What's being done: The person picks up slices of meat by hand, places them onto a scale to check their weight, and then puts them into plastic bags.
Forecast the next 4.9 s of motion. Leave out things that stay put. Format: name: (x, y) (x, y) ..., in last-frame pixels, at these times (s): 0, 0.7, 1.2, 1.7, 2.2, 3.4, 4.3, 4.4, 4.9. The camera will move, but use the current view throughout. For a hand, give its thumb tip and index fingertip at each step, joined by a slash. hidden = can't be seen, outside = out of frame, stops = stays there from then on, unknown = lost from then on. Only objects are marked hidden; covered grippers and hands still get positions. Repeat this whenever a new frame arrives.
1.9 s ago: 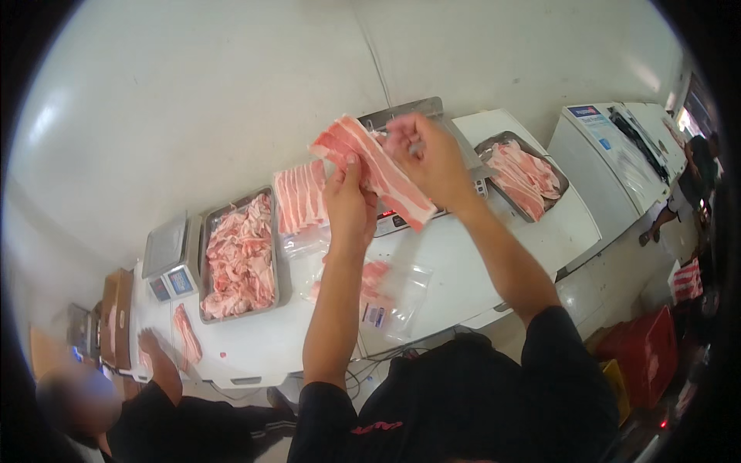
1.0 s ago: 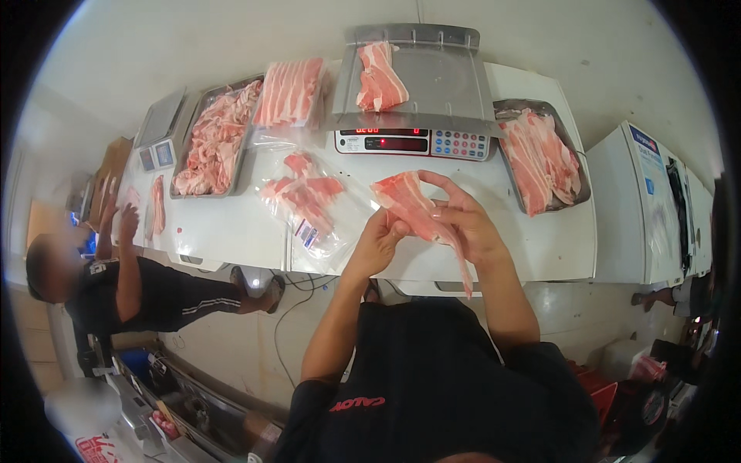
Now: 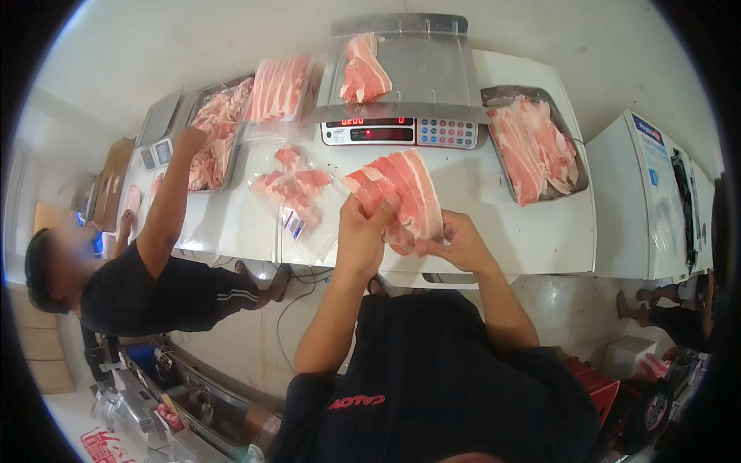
clear plastic bag with label: (293, 190) (293, 190) (298, 197) (304, 193) (314, 199) (323, 206) (322, 203) (297, 194) (297, 194)
fanned pork belly slices: (401, 197) (416, 270) (332, 225) (284, 190) stops
pork belly slice: (364, 69) (364, 69) (364, 69) (364, 69) (364, 69) (364, 69) (356, 68) (352, 74) (403, 256)
left hand: (391, 192)/(390, 184) (352, 246)/(339, 240) (322, 255)/(320, 242) (323, 255)/(323, 239) (292, 230)/(277, 205) (322, 273)/(317, 219) (288, 191)/(268, 151) (309, 159)/(268, 111) (378, 230)/(367, 205)
right hand: (418, 251)/(413, 217) (455, 245)/(409, 243) (357, 219)/(330, 215) (308, 186)/(306, 181) (314, 207)/(323, 207) (321, 237)/(315, 232) (355, 41)/(364, 41) (348, 39)/(347, 51) (447, 265)/(406, 230)

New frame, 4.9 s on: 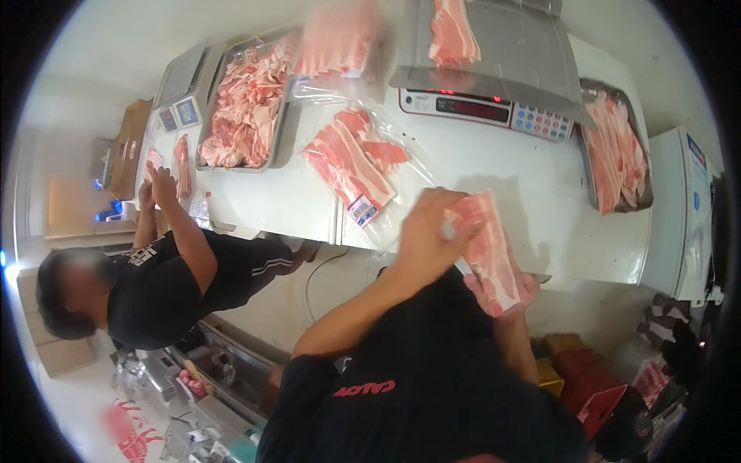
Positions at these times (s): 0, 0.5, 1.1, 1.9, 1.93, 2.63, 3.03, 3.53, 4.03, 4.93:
clear plastic bag with label: (365, 168) (374, 168) (369, 166) (374, 159) (374, 157) (372, 171) (371, 172) (382, 177) (365, 176) (375, 157)
pork belly slice: (491, 255) (459, 265) (439, 260) (393, 158) (392, 156) (384, 167) (380, 160) (388, 162) hidden hidden
left hand: (473, 226)/(464, 196) (402, 236)/(396, 229) (396, 243)/(394, 234) (399, 228)/(397, 214) (397, 227)/(396, 213) (395, 252)/(395, 236) (378, 210)/(368, 173) (384, 193)/(372, 137) (400, 223)/(402, 168) (298, 100)/(304, 94)
right hand: (536, 272)/(493, 224) (488, 273)/(465, 244) (468, 273)/(449, 237) (422, 201)/(411, 177) (420, 196)/(410, 173) (393, 194)/(402, 164) (392, 188)/(397, 157) (421, 226)/(424, 200) (433, 214)/(444, 198) (418, 178)/(420, 179)

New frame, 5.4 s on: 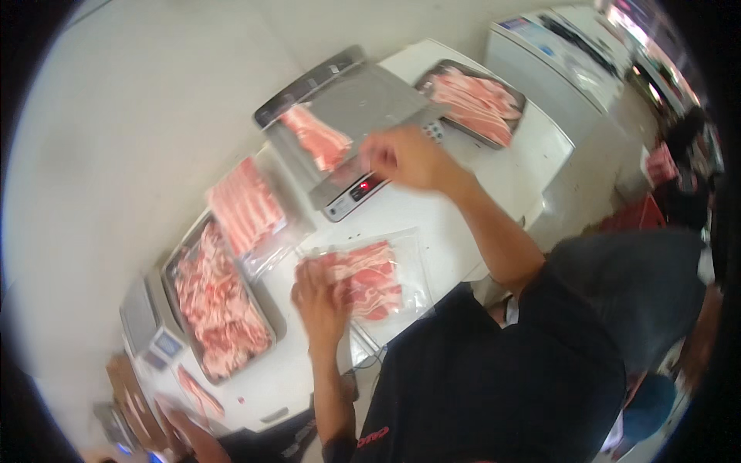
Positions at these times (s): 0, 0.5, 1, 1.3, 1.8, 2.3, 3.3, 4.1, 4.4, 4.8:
clear plastic bag with label: (368, 281) (362, 289) (361, 292) (361, 292) (351, 283) (360, 282) (342, 301) (366, 287) stops
pork belly slice: (316, 137) (318, 132) (300, 104) (287, 173) (469, 238) (455, 270) (358, 285) hidden hidden hidden
overlapping pork belly slices: hidden hidden (326, 138) (326, 138) (326, 138) (326, 138) (326, 138) (326, 138) (327, 140) (310, 289)
left hand: (340, 285)/(322, 262) (340, 287)/(318, 264) (280, 112)/(264, 90) (279, 161)/(290, 154) (417, 268)/(398, 273) (421, 293)/(415, 291) (414, 292)/(401, 290) (347, 229)/(312, 211) (330, 150)/(298, 132) (285, 279)/(295, 284)
right hand: (373, 177)/(373, 164) (324, 141)/(342, 131) (267, 108)/(301, 92) (327, 174)/(315, 146) (493, 233)/(455, 214) (471, 260)/(429, 257) (378, 286)/(361, 277) (346, 133)/(336, 117) (316, 123)/(300, 113) (303, 140)/(312, 122)

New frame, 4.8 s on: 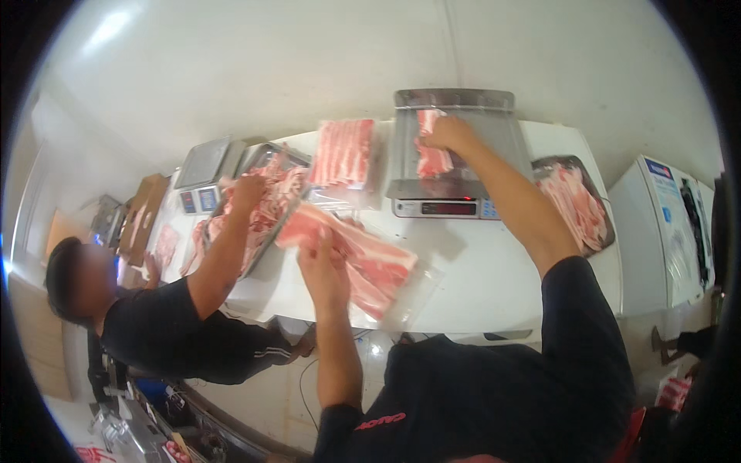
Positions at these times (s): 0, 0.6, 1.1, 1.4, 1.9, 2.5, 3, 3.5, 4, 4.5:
overlapping pork belly slices: (342, 241) (353, 281) (463, 247) (484, 250) (472, 259) (492, 260) (491, 285) (493, 273) (499, 266) (484, 273)
pork belly slice: (432, 144) (425, 186) (476, 221) (499, 242) (543, 260) (507, 262) (503, 284) (506, 273) (514, 264) (506, 269)
left hand: (331, 220)/(335, 229) (342, 278)/(349, 269) (436, 233)/(448, 229) (489, 251)/(493, 248) (460, 247)/(468, 249) (499, 258)/(497, 255) (504, 277)/(506, 288) (501, 277)/(493, 266) (511, 239)/(503, 226) (488, 223)/(484, 203)
right hand: (425, 137)/(443, 129) (461, 195)/(457, 184) (473, 213)/(483, 193) (496, 240)/(513, 223) (537, 251)/(538, 245) (527, 242)/(541, 228) (514, 267)/(507, 252) (512, 265)/(507, 253) (516, 268)/(509, 242) (508, 275)/(503, 260)

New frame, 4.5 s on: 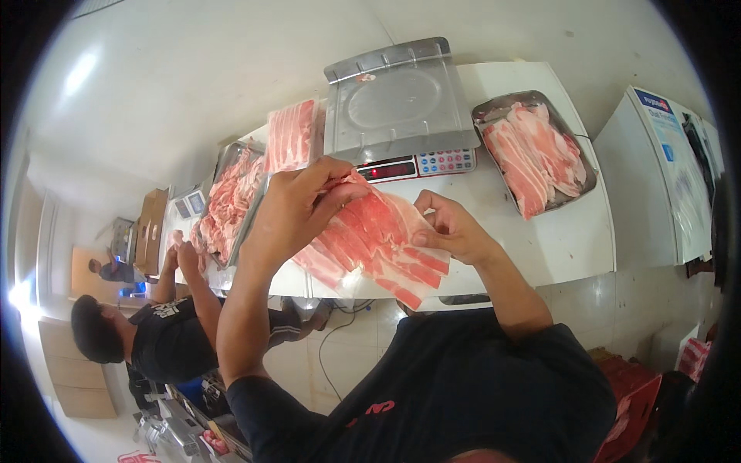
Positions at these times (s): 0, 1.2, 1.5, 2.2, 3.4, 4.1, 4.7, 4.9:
clear plastic bag with label: (322, 266) (322, 266) (322, 266) (327, 249) (335, 244) stops
overlapping pork belly slices: (382, 241) (383, 290) (402, 290) (364, 273) (323, 242) (325, 242) hidden hidden
pork belly slice: (401, 234) (407, 281) (422, 281) (382, 271) hidden hidden hidden hidden
left hand: (353, 192)/(345, 173) (372, 268)/(363, 254) (352, 259)/(344, 240) (352, 293)/(347, 286) (361, 296)/(357, 282) (345, 282)/(336, 234) (345, 309)/(344, 282) (338, 292)/(325, 260)
right hand: (415, 239)/(415, 223) (449, 251)/(394, 260) (447, 258)/(403, 264) (386, 261)/(360, 263) (368, 257)/(368, 257) (370, 262)/(376, 269) (398, 255)/(411, 256) (389, 251)/(400, 241)

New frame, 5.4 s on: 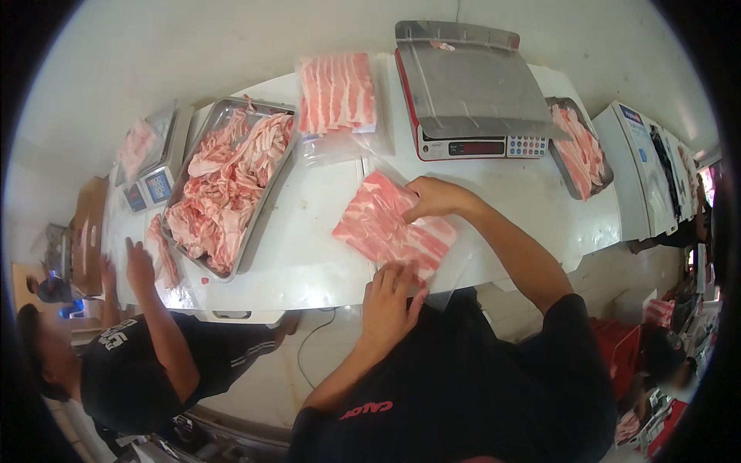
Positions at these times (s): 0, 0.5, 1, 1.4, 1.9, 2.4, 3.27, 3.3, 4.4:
clear plastic bag with label: (396, 229) (362, 225) (344, 139) (331, 78) (348, 88) stops
stack of pork belly strips: (574, 153) (574, 153) (574, 153) (574, 153) (574, 153) (552, 155) (590, 156) (589, 157) (579, 167)
left hand: (421, 292)/(413, 264) (318, 248)/(359, 216) (306, 131)/(319, 127) (293, 89)/(292, 79) (296, 198)/(285, 183) (469, 218)/(459, 202) (597, 161)/(586, 156) (595, 164)/(586, 158) (582, 197)/(576, 187)
right hand: (411, 223)/(416, 206) (369, 262)/(367, 230) (381, 120)/(375, 112) (362, 72)/(369, 67) (589, 144)/(594, 138) (551, 171)/(566, 155) (610, 195)/(616, 171) (609, 190)/(615, 168) (595, 169)/(598, 150)

